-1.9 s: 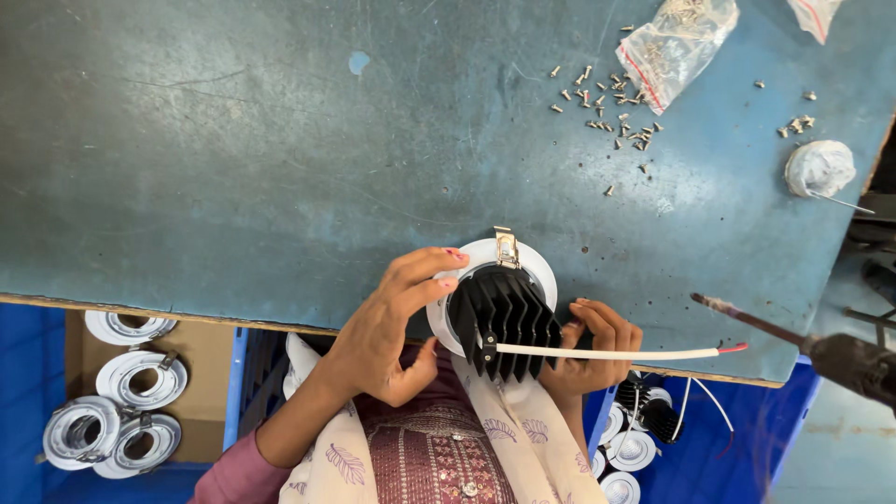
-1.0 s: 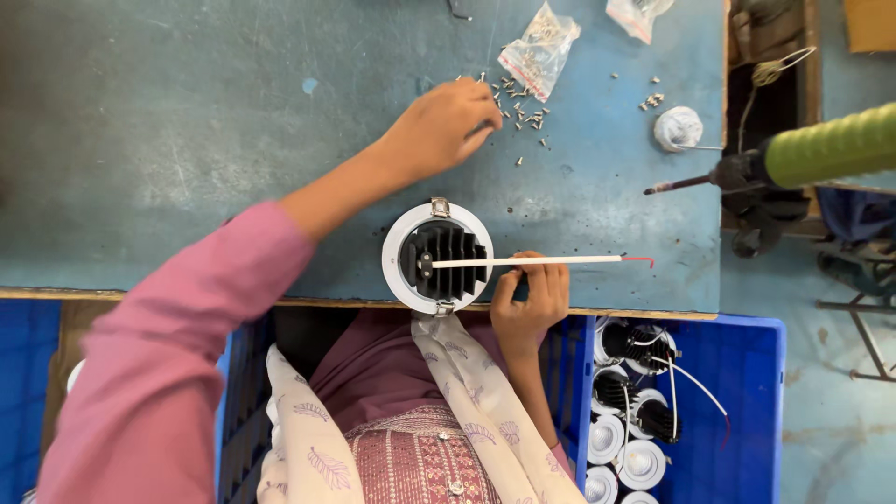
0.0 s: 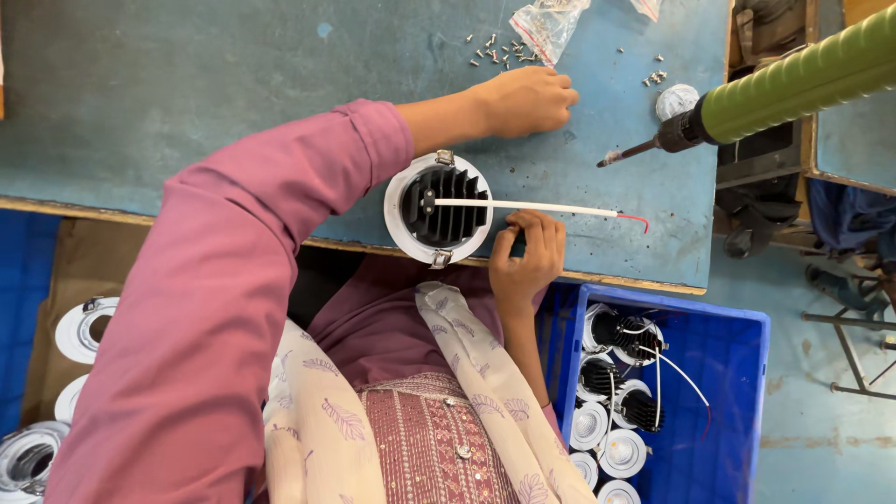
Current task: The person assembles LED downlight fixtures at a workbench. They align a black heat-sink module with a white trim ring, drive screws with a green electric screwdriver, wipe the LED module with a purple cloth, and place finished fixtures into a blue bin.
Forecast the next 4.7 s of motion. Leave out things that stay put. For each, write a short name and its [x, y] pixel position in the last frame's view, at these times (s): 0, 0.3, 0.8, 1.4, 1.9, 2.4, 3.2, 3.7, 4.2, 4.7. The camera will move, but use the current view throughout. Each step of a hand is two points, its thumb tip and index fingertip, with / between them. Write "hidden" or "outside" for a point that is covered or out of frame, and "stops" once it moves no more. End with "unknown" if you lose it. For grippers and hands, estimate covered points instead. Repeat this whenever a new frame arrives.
green electric screwdriver: [777, 92] [777, 92] [777, 92] [777, 92] [777, 92] [777, 92] [784, 204] [705, 287] [709, 266] [701, 290]
small silver screw: hidden hidden hidden hidden hidden hidden hidden [471, 279] [467, 268] [488, 247]
left hand: [541, 115]/[541, 116] [548, 117]/[543, 117] [552, 100]/[552, 104] [518, 101]/[547, 97] [531, 87]/[536, 87] [530, 97]/[541, 82] [466, 285]/[470, 241] [464, 281]/[470, 245] [470, 270]/[460, 228] [452, 194]/[462, 140]
right hand: [515, 226]/[512, 221] [517, 225]/[512, 221] [517, 225]/[512, 221] [515, 228]/[512, 222] [515, 221]/[513, 219] [525, 236]/[521, 229] outside outside/[824, 317] outside/[822, 299] outside/[787, 280]

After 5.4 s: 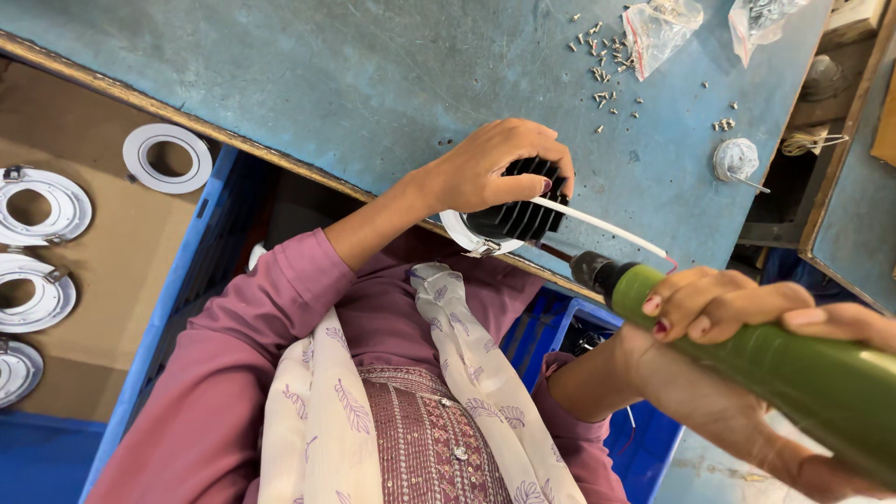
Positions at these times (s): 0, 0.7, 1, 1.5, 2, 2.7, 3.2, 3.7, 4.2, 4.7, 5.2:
downlight fixture with black heat sink and white ring: [507, 210] [504, 208] [503, 196] [503, 196] [503, 196] [503, 196] [512, 210] [526, 209] [526, 216] [519, 207] [499, 200]
green electric screwdriver: [735, 343] [756, 343] [793, 368] [795, 383] [784, 348] [768, 325] [704, 355] [656, 350] [625, 343] [731, 319] [890, 357]
left hand: [546, 193]/[555, 188] [549, 176]/[559, 181] [592, 102]/[598, 86] [618, 94]/[610, 85] [484, 221]/[483, 201] [480, 238]/[483, 186] [573, 190]/[583, 180] [572, 191]/[576, 193] [580, 191]/[579, 194] [576, 179]/[577, 182] [560, 253]/[527, 158]
right hand: outside/[800, 316] [890, 487]/[809, 309] outside/[846, 336] outside/[883, 377] outside outside/[894, 393] [808, 497]/[788, 327] [709, 455]/[718, 342] [705, 435]/[715, 334] [878, 483]/[818, 316] outside

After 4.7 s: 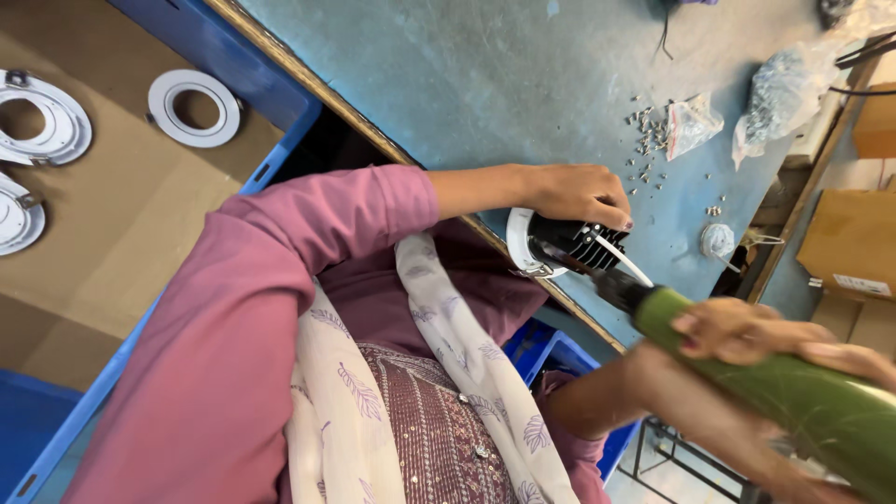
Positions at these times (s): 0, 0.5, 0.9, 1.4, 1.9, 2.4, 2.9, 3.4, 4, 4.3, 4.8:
downlight fixture with black heat sink and white ring: [563, 241] [572, 233] [604, 229] [575, 227] [566, 237] [582, 243] stops
green electric screwdriver: [749, 364] [814, 416] [826, 500] [774, 487] [751, 443] [766, 444] [754, 426] [759, 432] [757, 368] [769, 364] [776, 361]
left hand: [621, 229]/[611, 231] [597, 288]/[607, 205] [589, 261]/[658, 179] [553, 201]/[651, 242] [557, 269]/[616, 232] [611, 189]/[626, 175] [616, 163]/[630, 157] [642, 251]/[651, 247] [593, 260]/[650, 246] [591, 258]/[646, 236] [588, 261]/[643, 234]
right hand: [845, 497]/[814, 371] outside outside/[858, 498] outside [814, 496]/[802, 497] outside/[808, 490] outside/[804, 470] outside/[814, 480] [844, 445]/[812, 432] [863, 446]/[827, 430] [888, 446]/[841, 432]

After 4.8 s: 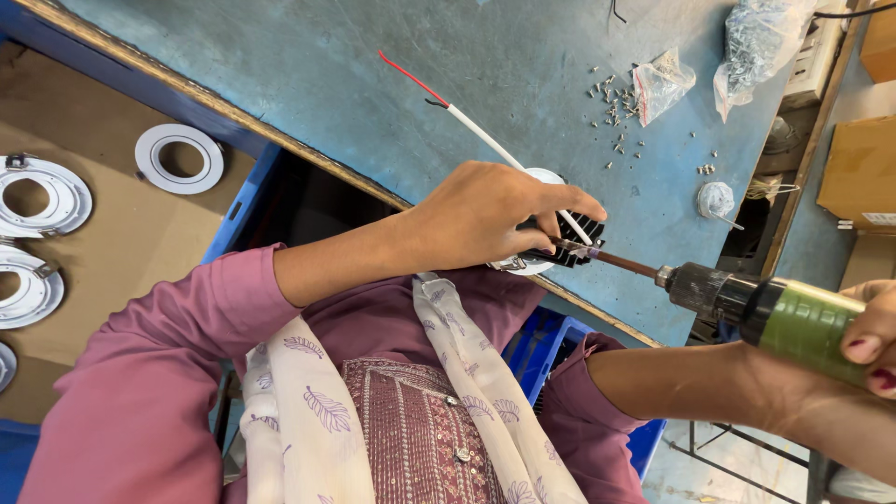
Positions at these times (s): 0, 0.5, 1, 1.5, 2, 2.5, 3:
green electric screwdriver: [791, 319] [742, 317] [726, 305] [714, 312] [696, 321] [806, 355] [797, 419]
small silver screw: [559, 242] [520, 237] hidden hidden hidden hidden hidden
left hand: [552, 248]/[601, 212] [629, 237]/[605, 230] [620, 239]/[573, 232] [639, 221]/[572, 211] [640, 227]/[577, 223] [660, 177]/[611, 204] [619, 137]/[616, 134]
right hand: outside/[872, 387] outside/[830, 302] [825, 445]/[795, 265] [823, 433]/[796, 289] [775, 426]/[765, 310] outside outside

